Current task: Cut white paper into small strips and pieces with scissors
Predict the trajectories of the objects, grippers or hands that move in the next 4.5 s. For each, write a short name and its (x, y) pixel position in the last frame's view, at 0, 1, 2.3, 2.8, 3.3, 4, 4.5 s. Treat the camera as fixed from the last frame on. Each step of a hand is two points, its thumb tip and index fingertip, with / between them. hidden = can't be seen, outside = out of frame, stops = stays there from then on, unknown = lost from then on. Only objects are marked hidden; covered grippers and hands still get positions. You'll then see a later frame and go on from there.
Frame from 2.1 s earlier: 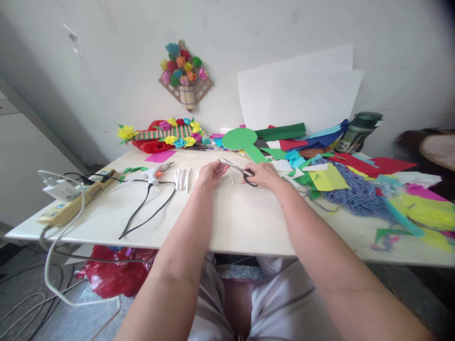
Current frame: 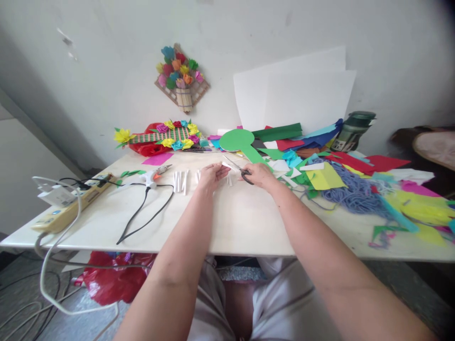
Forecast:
black-handled scissors: (241, 170) (246, 173) (249, 177) stops
rolled white paper strips: (225, 165) (228, 164) (232, 167) (234, 167) stops
left hand: (222, 163)/(223, 165) (223, 160)/(222, 164) (232, 164)/(232, 163) (232, 162)/(231, 166) (229, 166)/(227, 169) (224, 171)/(225, 167) (235, 166)/(231, 165)
right hand: (239, 177)/(243, 174) (250, 178)/(252, 176) (236, 170)/(237, 176) (236, 171)/(237, 177) (238, 168)/(241, 172) (238, 170)/(239, 171) (239, 170)/(238, 169)

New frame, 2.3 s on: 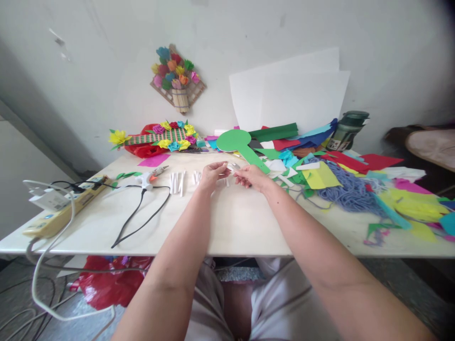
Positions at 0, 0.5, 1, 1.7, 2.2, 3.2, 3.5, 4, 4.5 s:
left hand: (228, 165)/(228, 164) (228, 163)/(227, 167) (226, 167)/(223, 169) (221, 172)/(222, 168) (231, 167)/(227, 166) (233, 165)/(230, 169) stops

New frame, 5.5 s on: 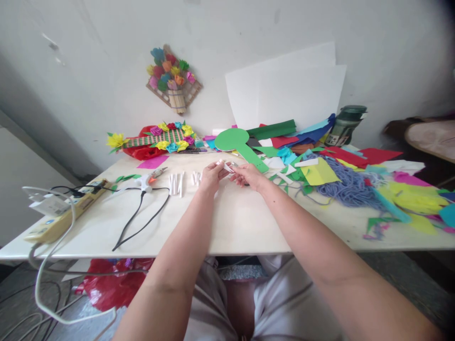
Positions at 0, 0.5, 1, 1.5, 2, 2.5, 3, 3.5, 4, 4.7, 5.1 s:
black-handled scissors: (242, 178) (242, 178) (242, 178) (242, 178) (238, 173) (240, 172) (242, 167) (233, 172) stops
rolled white paper strips: (228, 168) (226, 164) (225, 162) (218, 164) (213, 163) stops
left hand: (225, 161)/(226, 163) (229, 163)/(230, 163) (230, 163)/(233, 164) (221, 162)/(221, 162) (217, 161)/(217, 162) (215, 162)/(217, 162) (215, 162)/(216, 162) (212, 162)/(215, 161) stops
right hand: (230, 168)/(231, 175) (229, 170)/(232, 175) (228, 170)/(232, 176) (241, 172)/(242, 170) (242, 177)/(240, 174) (245, 177)/(246, 174) (241, 172)/(243, 168) (230, 170)/(233, 178) (225, 174)/(232, 180) stops

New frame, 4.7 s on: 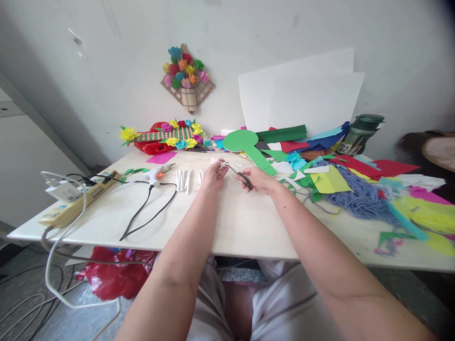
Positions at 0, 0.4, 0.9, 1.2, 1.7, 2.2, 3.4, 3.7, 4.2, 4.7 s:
black-handled scissors: (240, 174) (240, 174) (240, 174) (240, 173) (246, 171) (256, 172) hidden hidden (255, 180) (255, 180)
rolled white paper strips: (220, 162) (219, 163) (219, 162) (219, 162) (218, 161) (225, 164) (230, 167) (232, 167) (236, 168) (238, 170)
left hand: (220, 162)/(222, 160) (220, 161)/(221, 160) (220, 162)/(221, 161) (219, 162)/(220, 160) (221, 161)/(222, 160) (230, 163)/(231, 163) (234, 165)/(230, 169) (234, 164)/(229, 169) (233, 164)/(228, 169) (235, 166)/(230, 172)
right hand: (234, 177)/(239, 181) (234, 177)/(240, 181) (235, 178)/(240, 180) (235, 177)/(239, 180) (238, 171)/(241, 175) (253, 177)/(259, 174) (246, 179)/(245, 180) (245, 177)/(244, 174) (244, 172)/(243, 171) (245, 169)/(246, 169)

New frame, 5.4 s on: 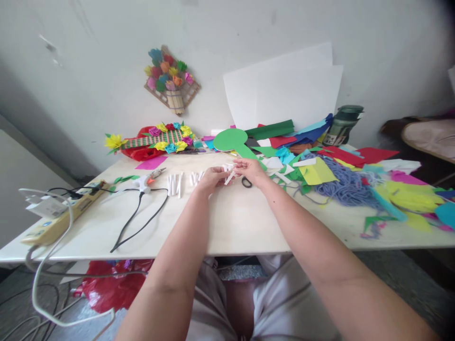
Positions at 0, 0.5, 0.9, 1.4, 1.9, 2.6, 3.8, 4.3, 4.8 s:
left hand: (234, 173)/(231, 175) (234, 174)/(234, 176) (234, 172)/(233, 174) (235, 173)/(233, 176) (235, 174)/(233, 176) (232, 172)/(229, 175) (232, 165)/(231, 170) (225, 163)/(224, 166) (223, 161)/(222, 166)
right hand: (233, 170)/(231, 162) (233, 172)/(230, 162) (233, 169)/(232, 168) (232, 169)/(234, 171) (232, 170)/(234, 171) (234, 168)/(235, 169) (231, 171)/(230, 161) (228, 171)/(231, 175) (227, 170)/(231, 175)

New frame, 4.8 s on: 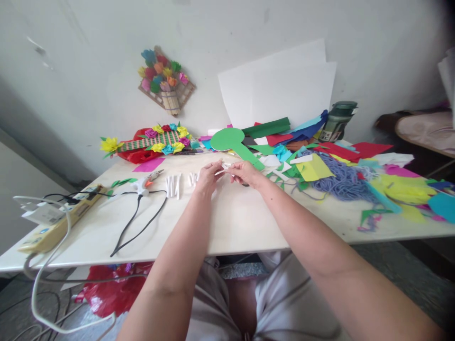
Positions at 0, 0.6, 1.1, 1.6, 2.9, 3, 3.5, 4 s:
black-handled scissors: (242, 179) (242, 179) (242, 179) (239, 174) (233, 170) (232, 170) (230, 171) (229, 172)
rolled white paper strips: (225, 169) (224, 169) (213, 163) stops
left hand: (221, 161)/(220, 165) (223, 162)/(223, 166) (216, 159)/(215, 164) (213, 160)/(209, 161) stops
right hand: (224, 170)/(229, 174) (225, 166)/(229, 171) (237, 168)/(239, 168) (246, 179)/(245, 173) (231, 173)/(234, 174) (231, 174)/(233, 176) (231, 176)/(233, 178) (231, 178)/(233, 181)

